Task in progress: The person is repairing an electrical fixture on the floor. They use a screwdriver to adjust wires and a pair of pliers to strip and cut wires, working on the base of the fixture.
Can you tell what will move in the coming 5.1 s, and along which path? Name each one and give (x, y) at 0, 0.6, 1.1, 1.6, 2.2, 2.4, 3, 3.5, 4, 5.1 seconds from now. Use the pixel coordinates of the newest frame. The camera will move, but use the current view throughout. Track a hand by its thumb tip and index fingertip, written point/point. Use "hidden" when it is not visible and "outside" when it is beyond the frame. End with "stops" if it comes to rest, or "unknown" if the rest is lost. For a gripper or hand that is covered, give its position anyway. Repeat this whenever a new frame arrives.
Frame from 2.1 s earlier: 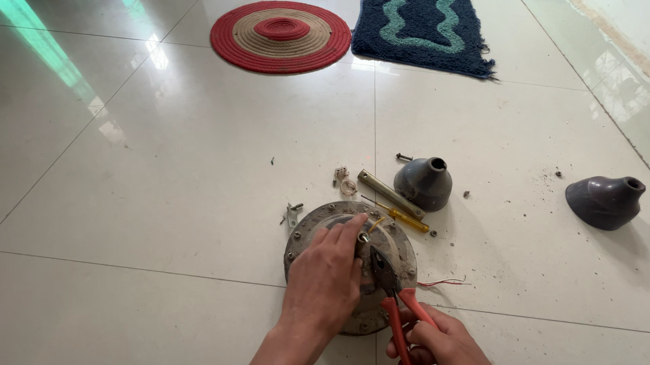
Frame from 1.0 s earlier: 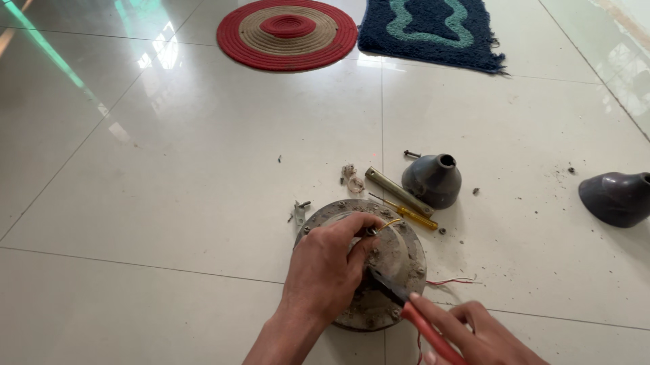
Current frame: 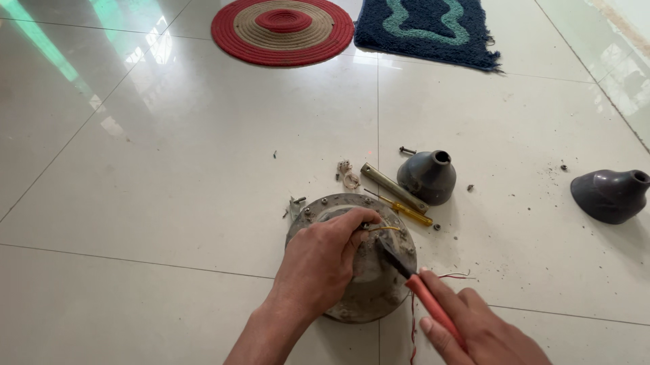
red-handled pliers: (416, 283) (401, 289) (402, 286) (391, 287) (394, 281) (386, 293) (396, 280) (405, 277) (410, 277) (413, 295)
left hand: (363, 229)/(377, 217) (370, 236)/(373, 216) (364, 232)/(370, 210) (353, 223)/(367, 199) (358, 218)/(363, 211) (355, 219)/(363, 215) (363, 224)/(366, 212) (361, 225)/(370, 205) (353, 221)/(370, 203) (367, 230)/(370, 208)
right hand: (428, 316)/(430, 277) (412, 314)/(415, 270) (414, 316)/(417, 270) (404, 323)/(406, 275) (403, 319)/(404, 275) (402, 325)/(397, 281) (403, 323)/(402, 275) (415, 312)/(422, 270) (418, 310)/(425, 274) (423, 317)/(425, 292)

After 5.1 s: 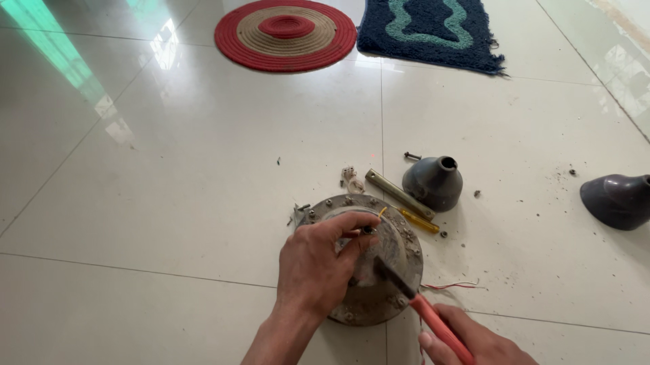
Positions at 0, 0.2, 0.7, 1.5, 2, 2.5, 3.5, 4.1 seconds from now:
red-handled pliers: (419, 303) (430, 291) (421, 300) (425, 284) (419, 273) (408, 274) (415, 271) (422, 265)
left hand: (373, 238)/(376, 216) (373, 236)/(375, 217) (370, 235)/(375, 219) (367, 232)/(379, 221) (363, 233)/(376, 208) (362, 249)/(373, 205) (335, 286)/(340, 254) (335, 284)/(340, 256)
right hand: (430, 326)/(432, 300) (430, 322)/(438, 299) (424, 336)/(439, 298) (421, 323)/(440, 292) (408, 316)/(436, 288) (394, 330)/(425, 295) (417, 324)/(431, 295) (424, 297)/(430, 293)

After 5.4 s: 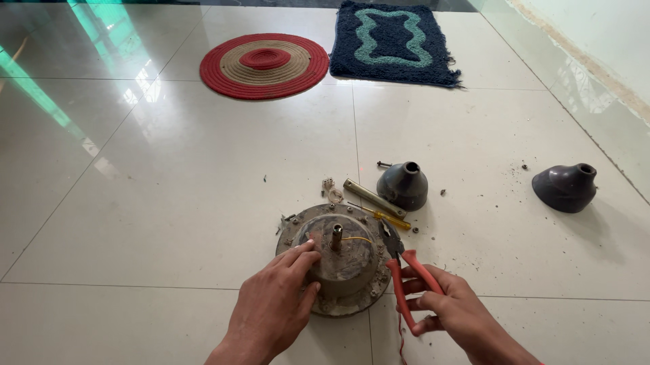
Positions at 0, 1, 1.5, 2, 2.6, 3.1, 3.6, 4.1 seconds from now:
red-handled pliers: (403, 265) (399, 276) (411, 264) (409, 258) (405, 268) (375, 272) (381, 270) (405, 259)
left hand: (313, 286)/(316, 256) (323, 310)/(318, 313) (310, 308)/(311, 310) (304, 289)/(284, 286) (360, 300)/(361, 248) (366, 289)/(369, 286) (367, 282)/(367, 274) (356, 296)/(358, 284)
right hand: (419, 293)/(403, 268) (410, 299)/(403, 277) (425, 282)/(419, 285) (419, 277)/(423, 274) (415, 281)/(408, 263) (381, 259)/(380, 216) (376, 248)/(351, 236) (421, 252)/(402, 192)

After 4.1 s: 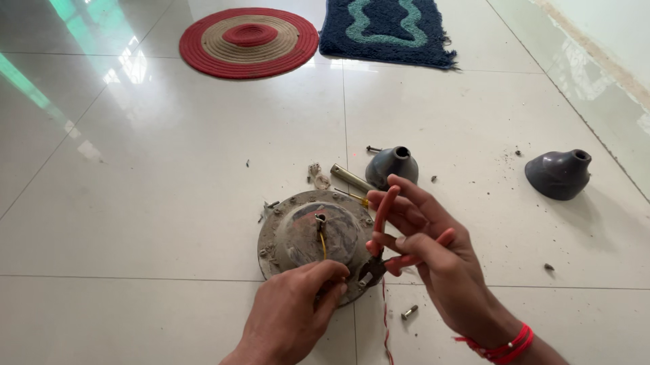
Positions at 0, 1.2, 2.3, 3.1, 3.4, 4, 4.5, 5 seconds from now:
red-handled pliers: (391, 249) (388, 255) (368, 272) (359, 289) (367, 275) (368, 266) stops
round metal fan motor: (319, 248) (322, 249) (332, 245) stops
left hand: (340, 287)/(343, 274) (315, 251)/(312, 241) (320, 237)/(319, 243) (337, 250)/(323, 204) (338, 253)/(334, 206) (346, 263)/(336, 204) (345, 277)/(342, 208) (349, 281)/(343, 212)
right hand: (409, 242)/(391, 178) (406, 253)/(390, 192) (390, 254)/(370, 231) (370, 270)/(352, 258) (381, 256)/(367, 250) (392, 250)/(377, 253) (388, 241)/(380, 248) (390, 246)/(379, 254)

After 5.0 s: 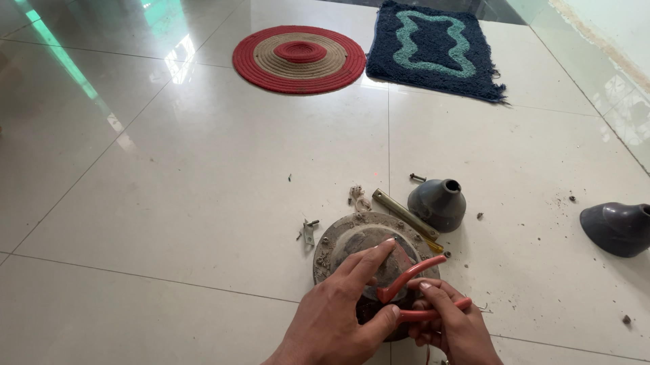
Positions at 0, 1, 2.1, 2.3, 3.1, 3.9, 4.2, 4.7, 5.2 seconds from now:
red-handled pliers: (401, 301) (454, 285) (451, 281) stops
left hand: (392, 317)/(388, 242) (319, 294)/(316, 250) (316, 274)/(316, 270) (317, 274)/(314, 271) (315, 276)/(314, 270) (315, 274)/(322, 270) (321, 275)/(320, 269) (314, 274)/(320, 254) (320, 285)/(317, 265)
right hand: (427, 280)/(412, 287) (505, 272)/(484, 234) (488, 272)/(463, 247) (490, 268)/(462, 244) (491, 270)/(462, 247) stops

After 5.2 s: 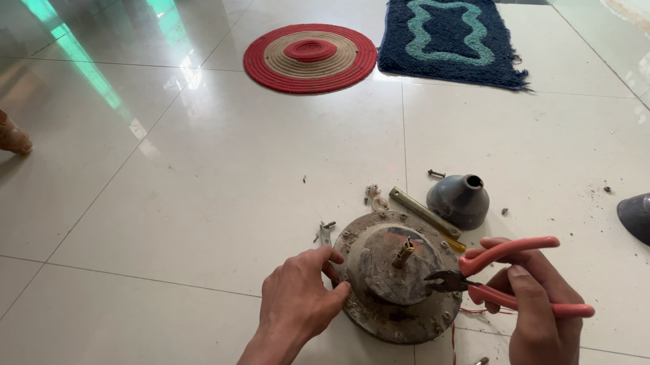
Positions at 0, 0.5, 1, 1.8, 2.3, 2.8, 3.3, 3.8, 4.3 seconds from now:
red-handled pliers: (479, 279) (480, 281) (483, 277) (471, 262) (466, 261) (462, 259) (462, 296) (453, 312) (446, 317)
left hand: (339, 287)/(336, 267) (334, 280)/(333, 259) (328, 298)/(344, 268) (364, 314)/(367, 306) (328, 277)/(330, 271) (334, 293)/(332, 292) (341, 304)/(350, 299) (380, 330)/(378, 320) (378, 328)/(372, 316)
right hand: (519, 273)/(491, 246) (519, 272)/(490, 247) (521, 273)/(495, 246) (497, 261)/(469, 245) (484, 252)/(463, 241) (487, 249)/(456, 246) (496, 270)/(468, 268) (477, 279)/(455, 270) (464, 307)/(452, 271)

